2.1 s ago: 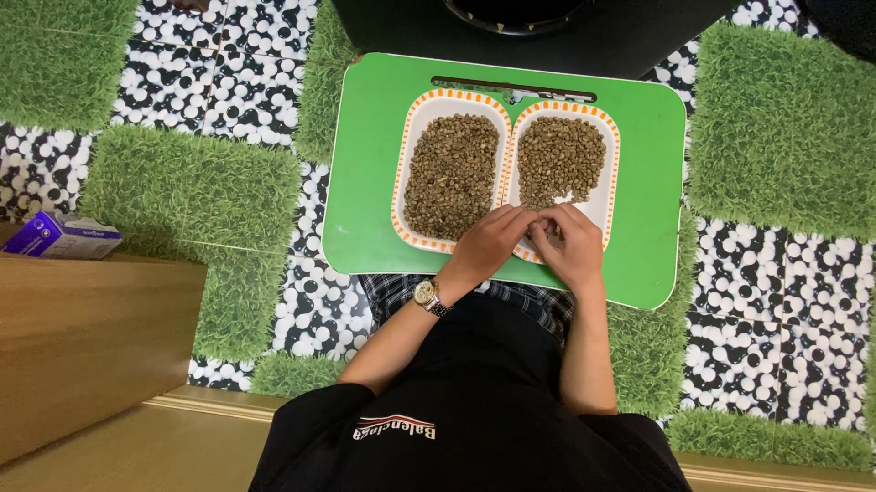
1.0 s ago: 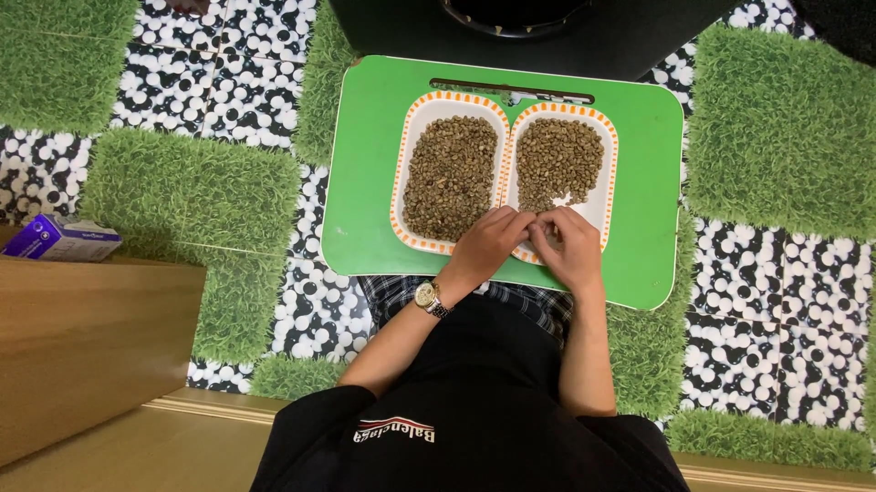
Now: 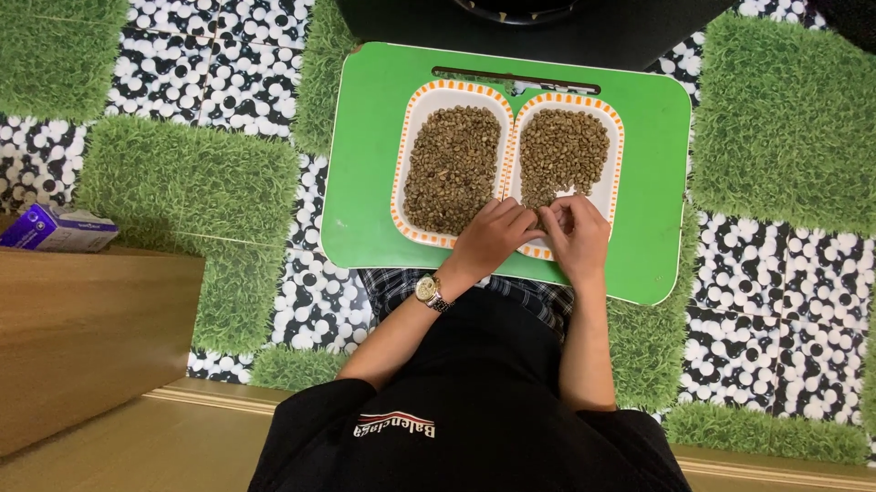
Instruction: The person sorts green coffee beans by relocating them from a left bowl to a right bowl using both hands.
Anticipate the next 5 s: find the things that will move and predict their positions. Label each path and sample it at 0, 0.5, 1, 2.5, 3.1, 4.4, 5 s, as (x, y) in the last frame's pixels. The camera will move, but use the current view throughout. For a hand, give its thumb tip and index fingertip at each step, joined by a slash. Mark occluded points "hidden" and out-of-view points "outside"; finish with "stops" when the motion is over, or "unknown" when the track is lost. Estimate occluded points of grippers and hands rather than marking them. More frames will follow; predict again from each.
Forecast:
green coffee bean: hidden hidden hidden hidden (487, 186) (501, 215) hidden
left hand: (545, 231)/(529, 225) (543, 222)/(537, 222) (460, 159)/(471, 147) (468, 164)/(496, 154) (483, 185)/(479, 187) (502, 218)/(496, 216) (505, 218)/(495, 220)
right hand: (542, 209)/(551, 213) (541, 209)/(550, 213) (540, 210)/(548, 215) (536, 215)/(545, 219) (536, 215)/(546, 217) (502, 220)/(501, 217) (526, 209)/(533, 210)

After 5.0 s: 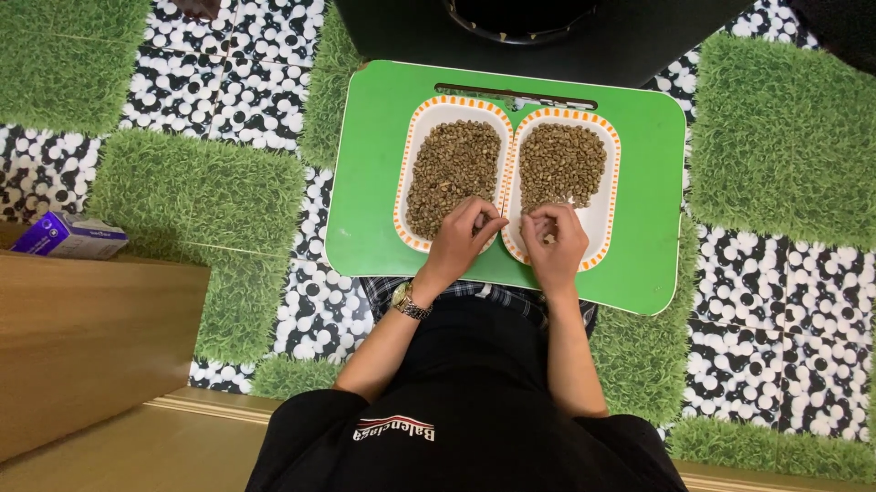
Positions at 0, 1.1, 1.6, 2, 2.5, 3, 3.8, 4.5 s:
left hand: (506, 220)/(496, 222) (454, 225)/(442, 206) (445, 212)/(442, 177) (445, 209)/(446, 173) (444, 206)/(447, 196) (450, 203)/(448, 201) (487, 219)/(494, 219) (499, 218)/(505, 217)
right hand: (526, 213)/(533, 214) (527, 209)/(526, 209) (521, 207)/(523, 208) (522, 208)/(522, 209) (520, 213)/(521, 214) (518, 216)/(518, 216) (498, 226)/(506, 221) (513, 221)/(515, 221)

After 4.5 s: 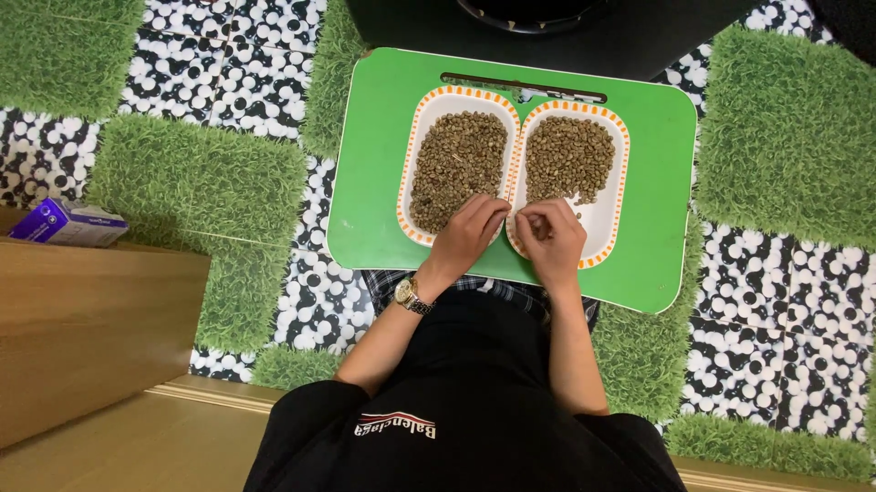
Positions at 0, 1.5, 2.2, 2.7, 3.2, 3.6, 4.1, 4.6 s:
left hand: (506, 210)/(512, 209) (502, 212)/(509, 209) (510, 220)/(506, 210) (509, 225)/(515, 207) (509, 218)/(514, 204) (474, 191)/(469, 185) (456, 199)/(451, 184) (453, 194)/(456, 181)
right hand: (519, 214)/(522, 213) (508, 217)/(512, 214) (527, 210)/(533, 214) (498, 225)/(507, 228) (522, 212)/(522, 212) (532, 204)/(535, 202) (481, 204)/(488, 173) (473, 197)/(475, 186)

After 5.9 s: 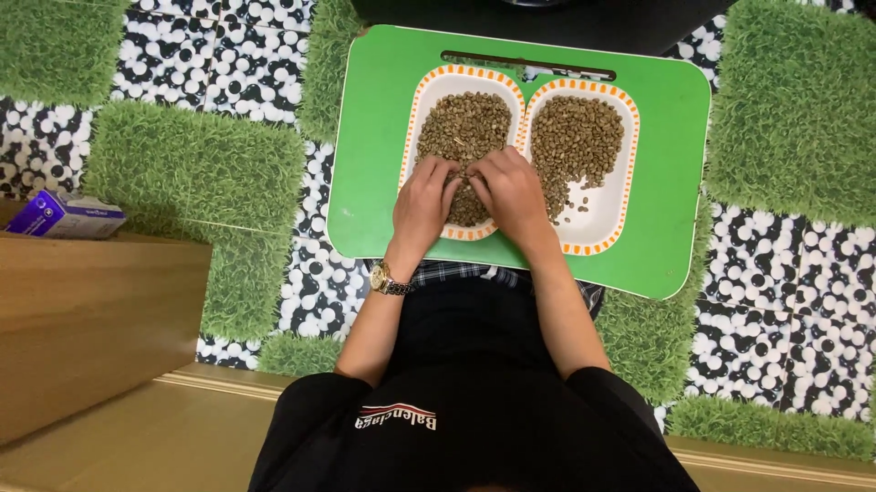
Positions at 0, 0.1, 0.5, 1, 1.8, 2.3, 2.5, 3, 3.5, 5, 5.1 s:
green coffee bean: (467, 172) (467, 173) (492, 178) (550, 195) hidden hidden hidden hidden hidden hidden hidden
left hand: (459, 183)/(458, 171) (459, 181)/(458, 171) (456, 182)/(456, 176) (452, 177)/(454, 175) (538, 213)/(543, 202) (469, 188)/(461, 180) (451, 202)/(436, 177) (456, 197)/(449, 168) (453, 192)/(460, 165) (450, 173)/(458, 167) (454, 172)/(461, 163)
right hand: (473, 180)/(472, 176) (473, 181)/(472, 176) (496, 183)/(493, 178) (551, 201)/(551, 197) (554, 199)/(557, 193) (550, 198)/(556, 195) (536, 202)/(545, 191) (485, 176)/(483, 154) (474, 182)/(465, 164) (467, 179)/(466, 170) (467, 178)/(470, 167)

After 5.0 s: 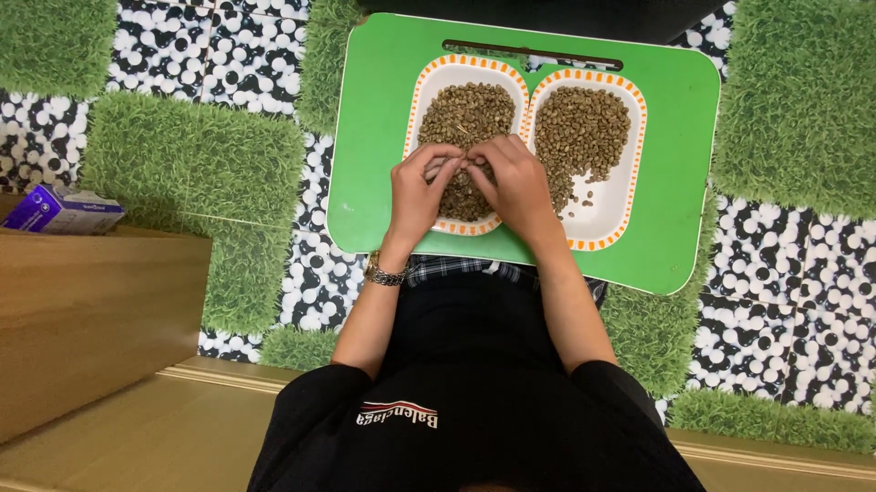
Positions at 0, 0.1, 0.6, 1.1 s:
green coffee bean: (464, 161) (468, 160) (525, 171) (574, 178)
left hand: (454, 161)/(462, 155) (458, 161)/(465, 151) (512, 172)/(526, 170) (556, 204)/(579, 183)
right hand: (471, 167)/(471, 158) (471, 166)/(475, 155) (513, 180)/(521, 161) (565, 197)/(569, 170)

